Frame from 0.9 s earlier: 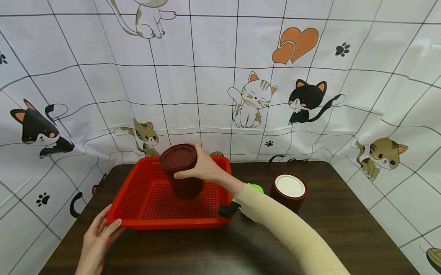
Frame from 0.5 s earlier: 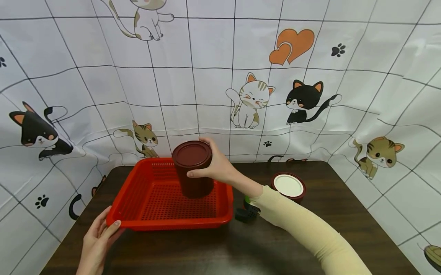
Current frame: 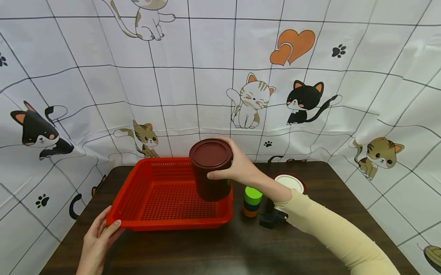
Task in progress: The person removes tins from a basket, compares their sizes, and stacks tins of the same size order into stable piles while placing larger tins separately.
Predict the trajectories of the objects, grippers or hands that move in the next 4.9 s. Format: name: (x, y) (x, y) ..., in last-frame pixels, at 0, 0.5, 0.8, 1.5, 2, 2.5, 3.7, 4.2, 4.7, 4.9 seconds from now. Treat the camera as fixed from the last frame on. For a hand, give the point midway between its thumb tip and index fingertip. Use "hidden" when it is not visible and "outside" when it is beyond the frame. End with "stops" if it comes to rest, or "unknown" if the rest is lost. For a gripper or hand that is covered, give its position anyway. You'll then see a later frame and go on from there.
large maroon tin with maroon lid: (212, 170) (248, 167) (271, 164) (312, 156) (338, 156) (342, 161) (331, 179) (326, 187) (322, 193) (321, 195)
right hand: (209, 155) (247, 151) (271, 148) (318, 141) (342, 142) (346, 148) (336, 167) (329, 175) (325, 182) (323, 183)

